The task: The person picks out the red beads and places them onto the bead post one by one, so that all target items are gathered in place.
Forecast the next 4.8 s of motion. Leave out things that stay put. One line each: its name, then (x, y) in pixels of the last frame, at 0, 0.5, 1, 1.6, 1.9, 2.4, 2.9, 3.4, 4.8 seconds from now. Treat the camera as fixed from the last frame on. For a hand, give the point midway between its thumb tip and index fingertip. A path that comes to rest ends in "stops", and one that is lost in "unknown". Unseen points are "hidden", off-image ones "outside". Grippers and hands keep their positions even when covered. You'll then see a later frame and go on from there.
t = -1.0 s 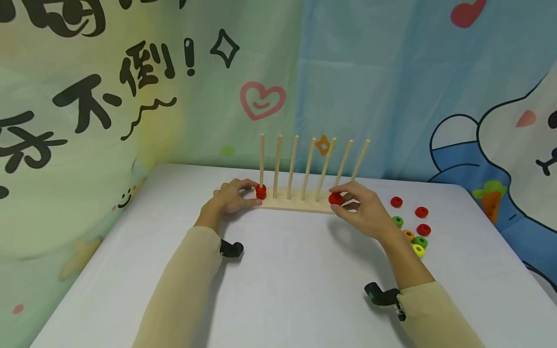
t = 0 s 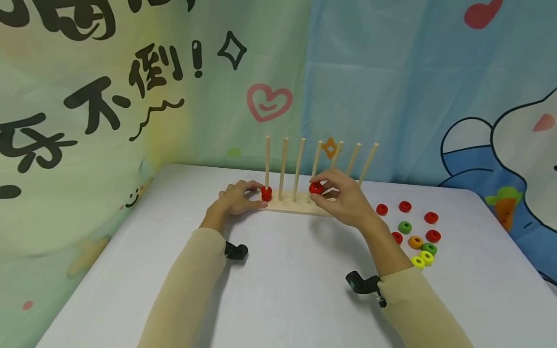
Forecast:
red bead: (316, 189) (304, 183) (290, 177) (275, 156) (273, 143) (270, 136) (266, 186) stops
right hand: (316, 190) (304, 186) (293, 180) (279, 158) (275, 145) (273, 138) (270, 139) (269, 147) (306, 182)

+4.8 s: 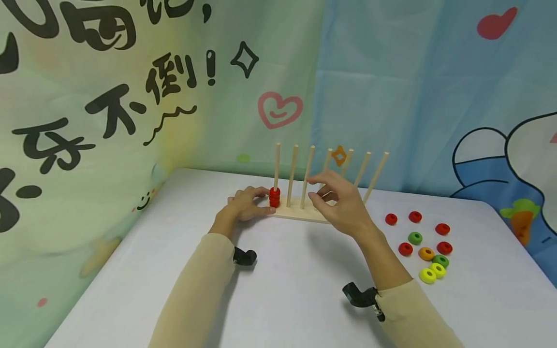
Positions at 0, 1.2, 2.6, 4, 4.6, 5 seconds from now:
right hand: (315, 189) (371, 208) (407, 236) (403, 248) (403, 243) (401, 239)

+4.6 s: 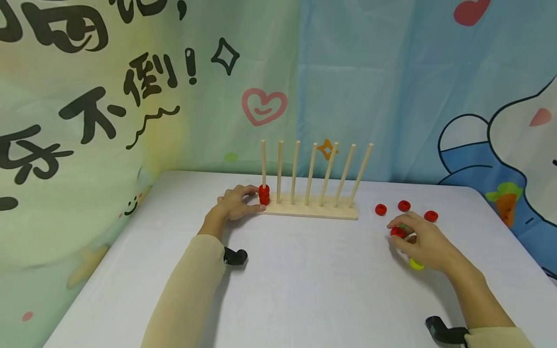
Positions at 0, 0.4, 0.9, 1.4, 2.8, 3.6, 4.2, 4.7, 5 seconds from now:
red bead: (398, 233) (394, 227) (384, 218) (376, 210) (328, 200) (310, 188) (296, 182) (286, 178) (284, 171)
right hand: (393, 232) (390, 228) (382, 218) (373, 210) (328, 202) (310, 192) (296, 185) (286, 181) (284, 173)

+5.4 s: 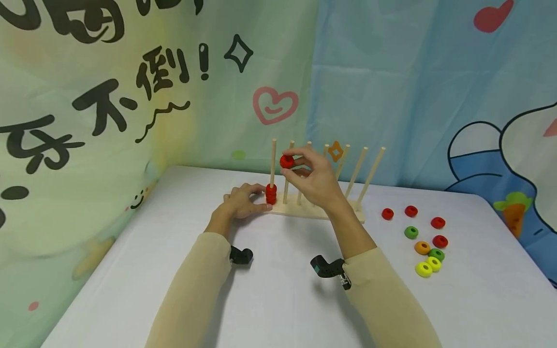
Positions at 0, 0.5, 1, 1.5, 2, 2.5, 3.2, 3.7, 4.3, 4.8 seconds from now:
red bead: (287, 161) (280, 153) (278, 142) (276, 139) (271, 182) stops
right hand: (289, 164) (283, 155) (280, 144) (277, 140) (276, 141) (277, 151) (293, 171) (305, 184) (323, 193) (340, 194)

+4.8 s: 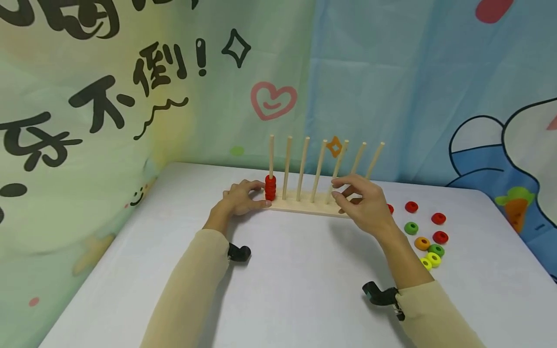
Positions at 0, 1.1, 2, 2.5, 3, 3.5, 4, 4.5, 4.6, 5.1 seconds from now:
red bead: (440, 237) (440, 237) (440, 237) (440, 237) (440, 237) (445, 245) (454, 248) (458, 241) (457, 241) (439, 230)
right hand: (338, 191) (393, 207) (430, 226) (443, 232) (444, 236) (448, 245) (450, 247) (448, 238) (446, 236) (431, 230)

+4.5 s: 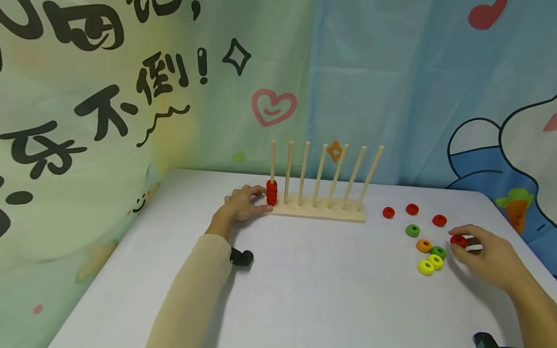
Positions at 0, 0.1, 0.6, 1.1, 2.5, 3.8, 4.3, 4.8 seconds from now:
red bead: (459, 242) (457, 241) (440, 231) (420, 220) (372, 200) (331, 188) (321, 183) (305, 182)
right hand: (449, 239) (447, 238) (432, 231) (416, 221) (369, 201) (331, 191) (322, 187) (308, 186)

